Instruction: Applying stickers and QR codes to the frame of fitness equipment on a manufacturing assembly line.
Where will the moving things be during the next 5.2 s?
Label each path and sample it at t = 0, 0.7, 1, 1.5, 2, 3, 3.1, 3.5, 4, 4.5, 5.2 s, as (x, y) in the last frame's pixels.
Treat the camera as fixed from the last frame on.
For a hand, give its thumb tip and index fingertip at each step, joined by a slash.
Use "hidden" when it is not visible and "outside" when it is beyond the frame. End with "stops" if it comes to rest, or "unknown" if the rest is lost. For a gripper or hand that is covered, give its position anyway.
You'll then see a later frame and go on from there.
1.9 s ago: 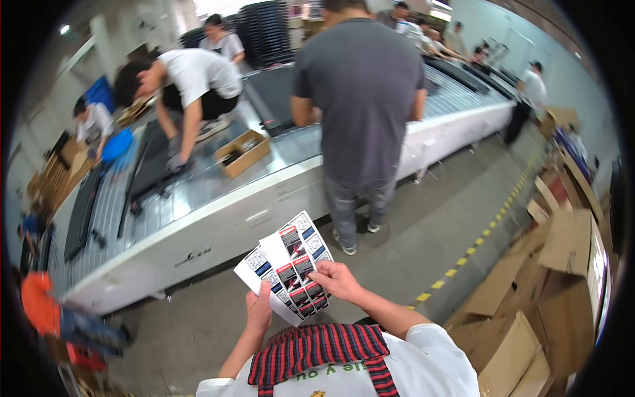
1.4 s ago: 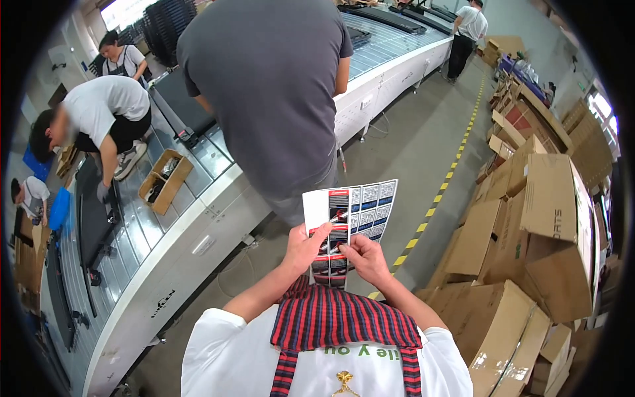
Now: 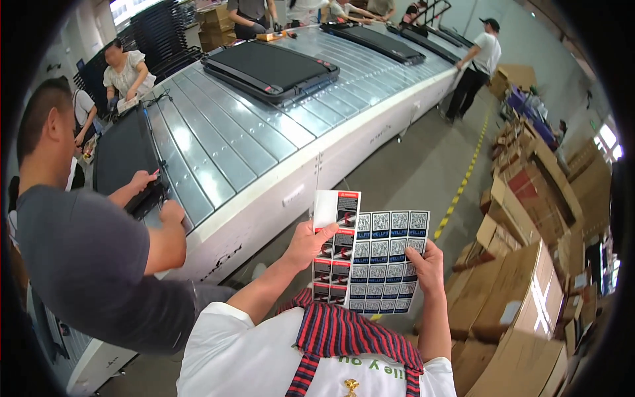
red warning and blue QR sticker sheets: (365, 258) (356, 138) (345, 119) (320, 80) (313, 75) (310, 83) (309, 83) (311, 79) stops
left hand: (333, 226)/(339, 225) (327, 123)/(326, 123) (322, 109)/(321, 112) (309, 74)/(309, 78) (304, 67)/(304, 71) (304, 84)/(301, 87) (303, 83)/(300, 86) (304, 76)/(300, 77) (302, 76)/(299, 77) (299, 71)/(298, 71) (303, 75)/(300, 76)
right hand: (407, 249)/(407, 242) (379, 121)/(375, 118) (357, 100)/(354, 96) (332, 70)/(330, 65) (316, 74)/(312, 64) (314, 78)/(308, 73) (312, 79)/(307, 74) (313, 77)/(308, 69) (312, 74)/(309, 67) (316, 70)/(313, 61) (313, 72)/(309, 68)

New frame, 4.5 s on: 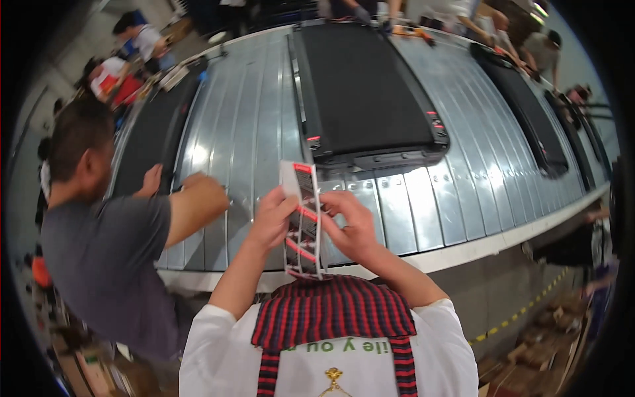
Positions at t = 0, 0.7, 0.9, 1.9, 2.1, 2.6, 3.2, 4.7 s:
red warning and blue QR sticker sheets: (304, 218) (313, 218) (304, 232) (271, 215) (255, 220) (251, 224) (272, 224) (339, 234)
blue QR code sticker: hidden hidden hidden (291, 200) (299, 186) (266, 187) hidden (363, 199)
left hand: (294, 195)/(301, 187) (302, 202)/(304, 196) (291, 217)/(295, 208) (237, 209)/(246, 201) (224, 207)/(231, 201) (235, 201)/(235, 195) (261, 226)/(252, 221) (301, 223)/(299, 219)
right hand: (320, 216)/(321, 197) (318, 211)/(317, 196) (314, 218)/(308, 207) (305, 194)/(302, 199) (314, 180)/(310, 184) (280, 197)/(279, 193) (263, 246)/(258, 234) (372, 235)/(371, 205)

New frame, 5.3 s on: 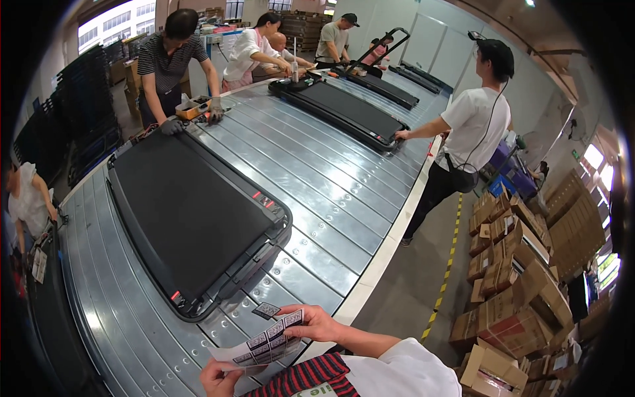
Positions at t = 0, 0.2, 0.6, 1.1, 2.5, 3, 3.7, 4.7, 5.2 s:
red warning and blue QR sticker sheets: (262, 346) (272, 335) (258, 345) (246, 356) (205, 343) (208, 361) (189, 341) (189, 337) (190, 334)
blue QR code sticker: (266, 311) (280, 300) (264, 315) (252, 325) (221, 291) (191, 280) stops
left hand: (237, 371)/(229, 366) (249, 355)/(242, 352) (228, 360)/(222, 357) (216, 364)/(208, 359) (180, 346)/(179, 341) (194, 345)/(197, 343) (190, 320)/(189, 317) (189, 313)/(189, 311) (190, 306)/(189, 305)
right hand: (287, 332)/(275, 314) (301, 320)/(288, 302) (286, 337)/(274, 318) (274, 347)/(262, 326) (229, 292)/(228, 289) (194, 275)/(198, 275) stops

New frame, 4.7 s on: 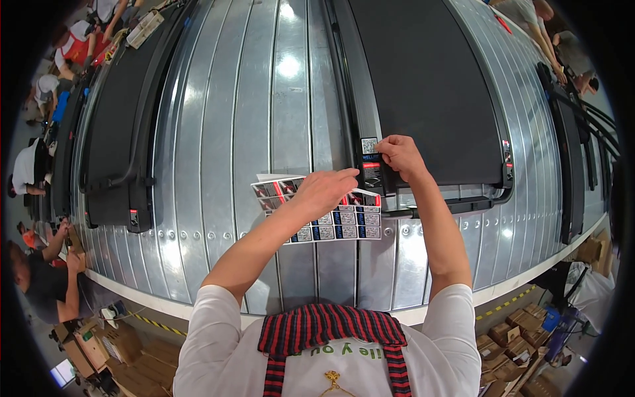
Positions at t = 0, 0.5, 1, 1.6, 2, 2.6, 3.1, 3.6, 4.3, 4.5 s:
red warning and blue QR sticker sheets: (322, 212) (325, 208) (320, 215) (275, 238) (233, 292) (145, 314) (122, 302) (122, 296) (103, 282) (108, 287)
left hand: (348, 189)/(348, 186) (354, 182)/(353, 178) (340, 181)/(339, 177) (235, 239)/(240, 222) (218, 290)/(217, 269) (130, 305)/(143, 295) (106, 299)/(116, 288) (110, 292)/(119, 281) (100, 284)/(106, 279) (96, 281)/(101, 273)
right hand: (379, 147)/(379, 151) (378, 147)/(379, 152) (372, 160)/(371, 147) (361, 194)/(334, 187) (254, 294)/(256, 281) (137, 305)/(136, 296) (126, 298)/(122, 291) (127, 292)/(126, 286) (110, 291)/(113, 288) (107, 283)/(110, 282)

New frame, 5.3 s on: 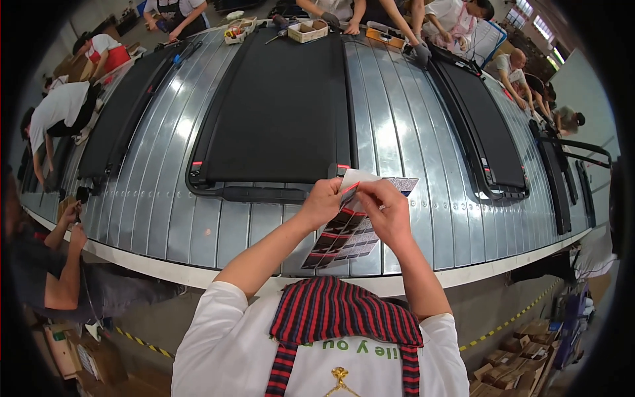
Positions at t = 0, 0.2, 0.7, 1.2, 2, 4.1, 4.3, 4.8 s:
red warning and blue QR sticker sheets: (349, 224) (336, 222) (270, 236) (299, 211) stops
red and black warning sticker: (348, 194) (329, 203) (365, 178) (343, 163) stops
left hand: (355, 191)/(359, 192) (336, 198)/(338, 198) (268, 200)/(270, 203) (322, 193)/(320, 191) (325, 184)/(320, 184) (329, 185)/(325, 184) stops
right hand: (363, 196)/(362, 189) (342, 206)/(344, 201) (373, 177)/(373, 184) (348, 159)/(350, 164) (345, 160)/(346, 166) (345, 162)/(346, 165) (345, 162)/(346, 165) (338, 163)/(357, 144)

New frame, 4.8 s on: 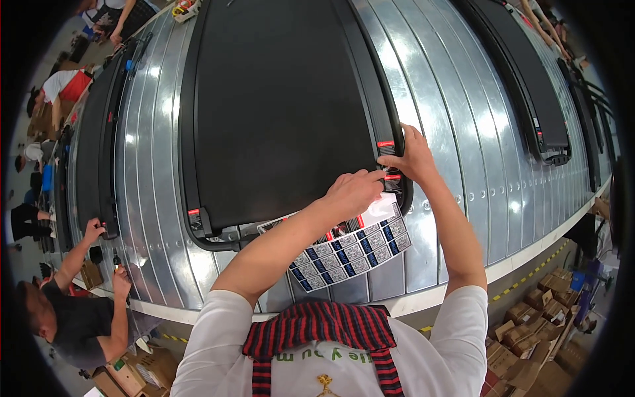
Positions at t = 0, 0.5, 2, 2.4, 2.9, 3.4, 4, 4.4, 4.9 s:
red warning and blue QR sticker sheets: (343, 244) (338, 230) (159, 338) (162, 313) (167, 317) (188, 300) (195, 260) (197, 259) (201, 262)
blue QR code sticker: hidden hidden hidden hidden (154, 310) (183, 279) (209, 187) stops
left hand: (377, 198)/(371, 195) (316, 207)/(324, 199) (137, 327)/(149, 312) (136, 275)/(148, 265) (164, 302)/(171, 296) (179, 281)/(190, 275) (205, 235)/(207, 231) stops
right hand: (382, 158)/(404, 125) (423, 196)/(399, 177) (153, 328)/(151, 326) (154, 322)/(153, 321) (159, 311)/(153, 307) (190, 282)/(194, 285) (214, 184)/(218, 187) stops

